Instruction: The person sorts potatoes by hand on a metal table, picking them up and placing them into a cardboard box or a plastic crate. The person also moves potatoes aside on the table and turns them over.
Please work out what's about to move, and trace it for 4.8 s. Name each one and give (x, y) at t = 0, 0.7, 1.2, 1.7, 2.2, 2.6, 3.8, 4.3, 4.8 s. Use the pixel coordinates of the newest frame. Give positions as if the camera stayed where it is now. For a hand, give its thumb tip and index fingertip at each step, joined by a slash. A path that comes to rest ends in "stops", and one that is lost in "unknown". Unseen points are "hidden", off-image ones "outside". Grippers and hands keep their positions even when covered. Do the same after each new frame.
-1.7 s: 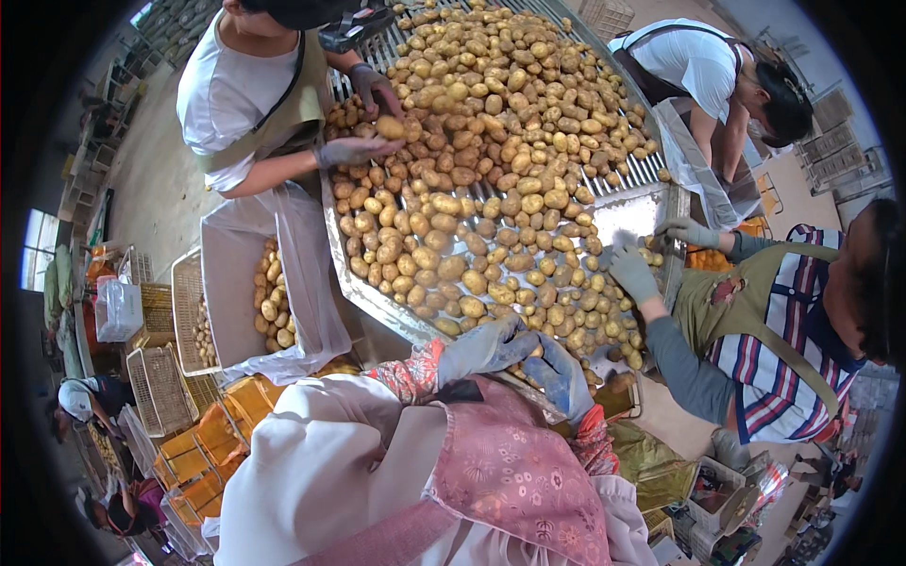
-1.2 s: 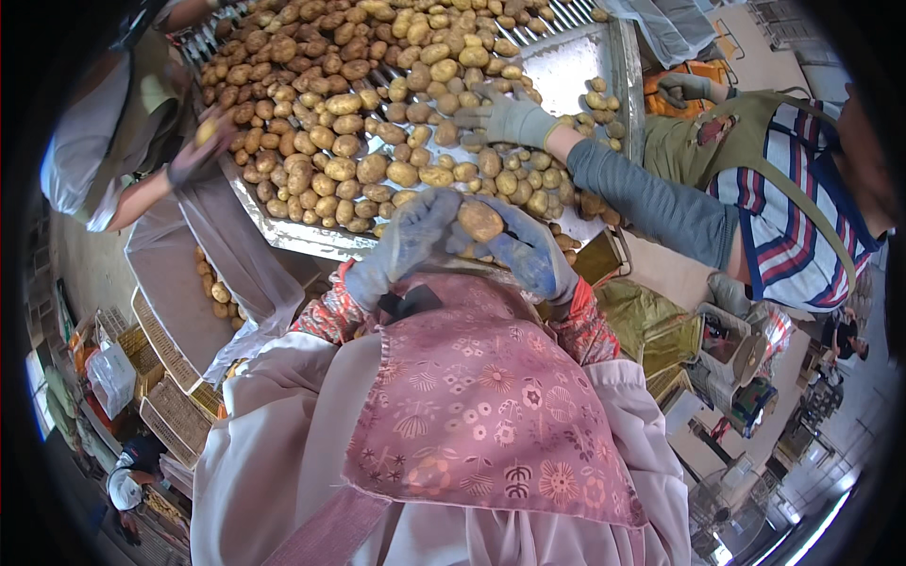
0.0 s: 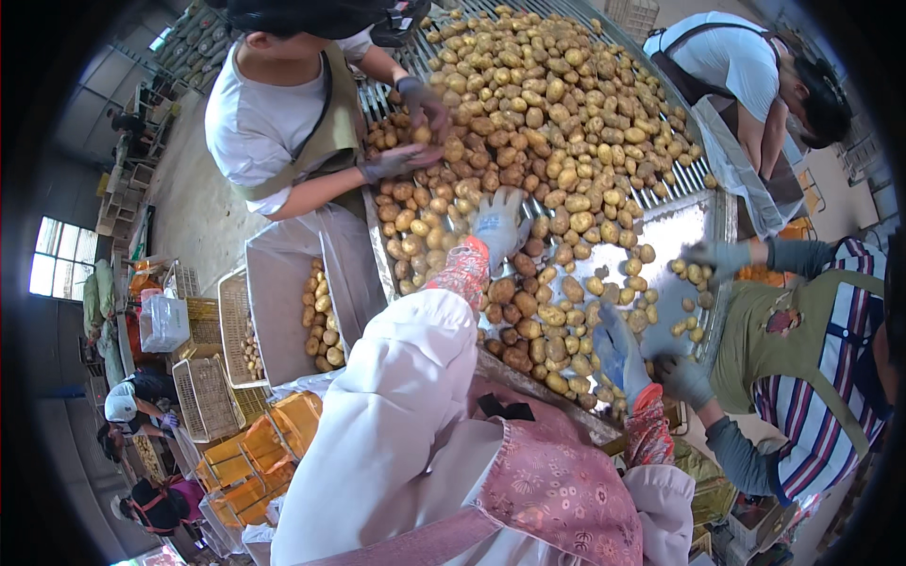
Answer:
left hand: (520, 223)/(517, 197) (543, 335)/(547, 314) (506, 354)/(511, 323) (525, 344)/(531, 328) (515, 282)/(507, 260) (563, 325)/(564, 306) (482, 290)/(510, 292) (279, 327)/(280, 317) (541, 366)/(551, 326)
right hand: (601, 331)/(599, 307) (599, 351)/(594, 338) (619, 381)/(622, 360) (600, 392)/(595, 375) (592, 397)/(587, 383) (599, 381)/(606, 357) (573, 390)/(570, 373) (543, 370)/(546, 344) (581, 384)/(597, 364)

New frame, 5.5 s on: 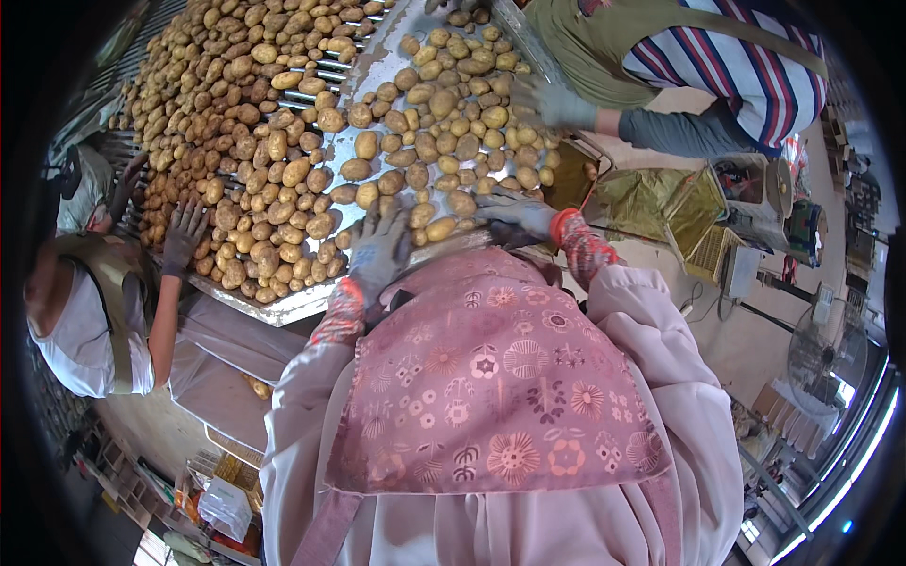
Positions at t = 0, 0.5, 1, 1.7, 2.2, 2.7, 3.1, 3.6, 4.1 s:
round brown potato: hidden hidden hidden hidden hidden hidden hidden (403, 198) (283, 482)
left hand: (407, 233)/(408, 205) (389, 179)/(386, 161) (411, 189)/(410, 166) (395, 239)/(390, 219) (357, 185)/(386, 173) (378, 141)/(377, 126) (377, 128)/(378, 117) (381, 200)/(385, 199) (270, 497)/(260, 482)
right hand: (497, 223)/(479, 213) (479, 224)/(463, 208) (476, 202)/(465, 193) (501, 166)/(496, 168) (492, 215)/(482, 199) (461, 207)/(448, 196) (500, 208)/(492, 195) (502, 191)/(489, 178) (458, 173)/(446, 168)

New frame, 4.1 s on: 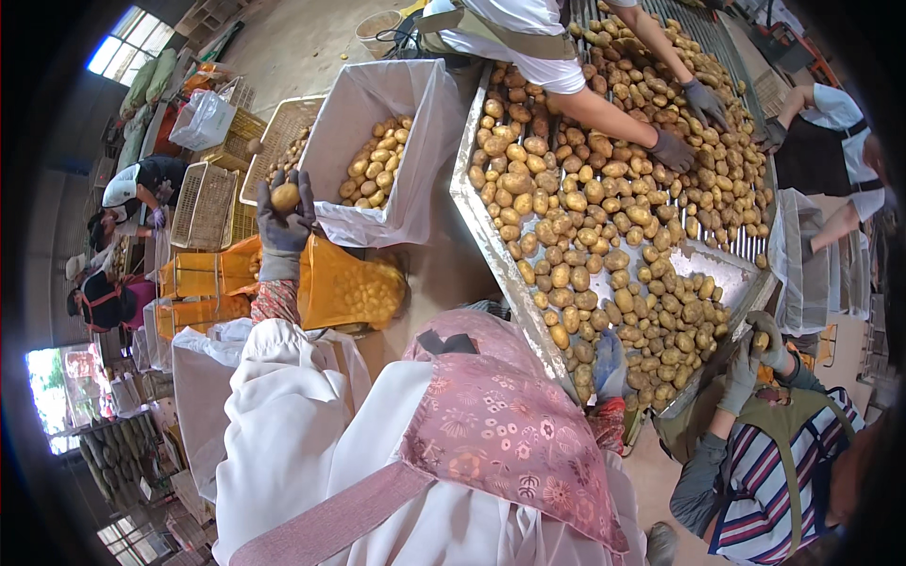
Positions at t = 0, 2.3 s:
left hand: (266, 180)/(282, 169) (608, 310)/(613, 304)
right hand: (603, 339)/(603, 328) (569, 343)/(577, 325)

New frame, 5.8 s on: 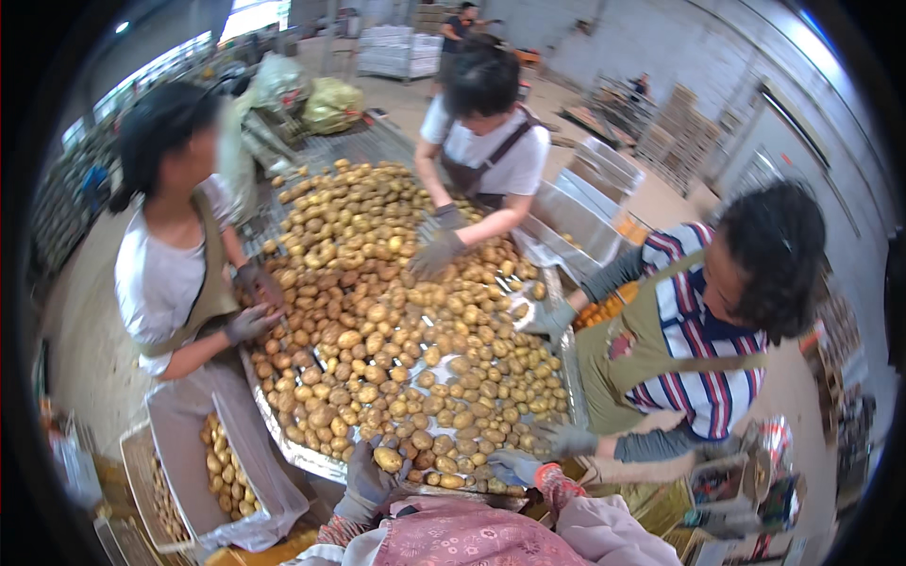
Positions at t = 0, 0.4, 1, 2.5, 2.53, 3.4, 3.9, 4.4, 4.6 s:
oval yellow potato: (388, 458) (360, 473) hidden hidden hidden hidden hidden hidden hidden
left hand: (367, 437)/(385, 437) (342, 454)/(357, 453) (379, 462)/(378, 438) (426, 420)/(440, 422) (421, 419)/(438, 423) (285, 405)/(287, 387) (457, 468)/(458, 439) (449, 468)/(452, 442) (446, 471)/(453, 445)
right hand: (492, 459)/(485, 459) (452, 462)/(441, 456) (471, 495)/(463, 481) (484, 469)/(475, 460) (480, 477)/(475, 465) (525, 435)/(515, 422) (514, 470)/(513, 470) (495, 464)/(489, 464) (507, 452)/(500, 463)

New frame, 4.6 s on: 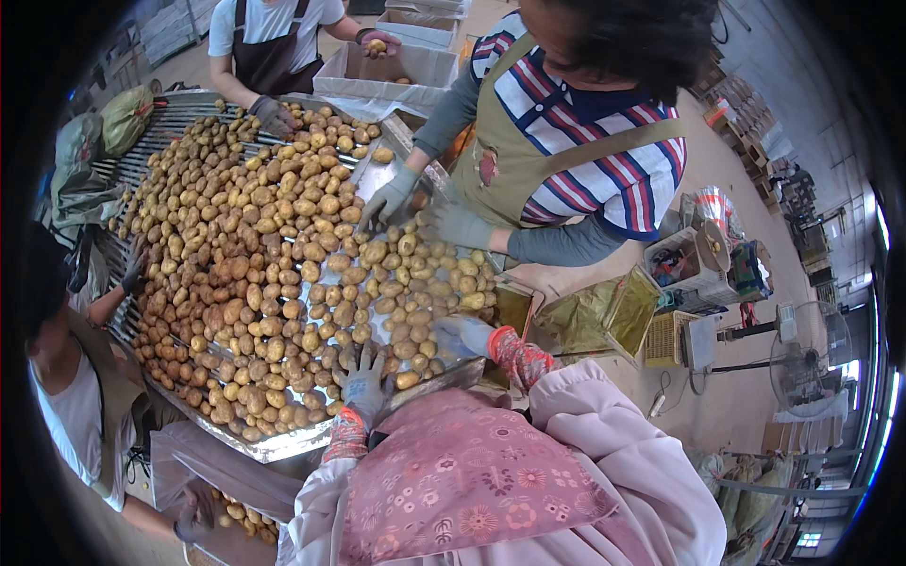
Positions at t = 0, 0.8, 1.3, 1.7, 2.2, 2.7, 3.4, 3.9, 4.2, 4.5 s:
left hand: (392, 376)/(382, 347) (315, 402)/(309, 395) (323, 427)/(312, 402) (340, 490)/(330, 466) (364, 524)/(366, 509) (356, 522)/(361, 509) (356, 525)/(360, 512) (382, 515)/(384, 501) (398, 487)/(400, 473) (393, 503)/(395, 489)
right hand: (437, 324)/(436, 338) (452, 349)/(441, 332) (483, 317)/(455, 317) (511, 377)/(494, 359) (550, 437)/(543, 434) (548, 469)/(541, 463) (549, 494)/(538, 486) (530, 405)/(526, 403) (487, 420)/(482, 404) (512, 411)/(512, 393)

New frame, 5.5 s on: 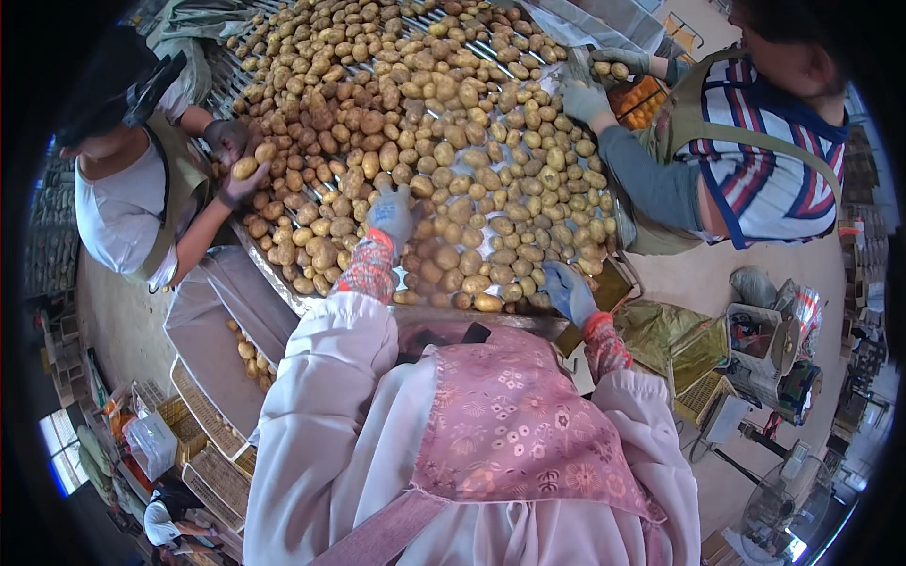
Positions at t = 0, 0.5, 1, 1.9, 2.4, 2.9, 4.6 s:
round yellow potato: (384, 181) (414, 202) hidden hidden hidden hidden hidden
pair of tan potatoes: hidden hidden hidden hidden (462, 216) (510, 240) (471, 271)
left hand: (421, 204)/(406, 192) (418, 188)/(419, 183) (374, 170)/(400, 141) (382, 191)/(402, 162) (439, 185)/(476, 181) (486, 228)/(515, 210) (451, 233)/(494, 247)
right hand: (547, 272)/(544, 263) (502, 282)/(502, 272) (507, 283)/(506, 271) (614, 365)/(618, 358) (559, 390)/(558, 396) (530, 269)/(522, 238) (523, 251)/(512, 228)

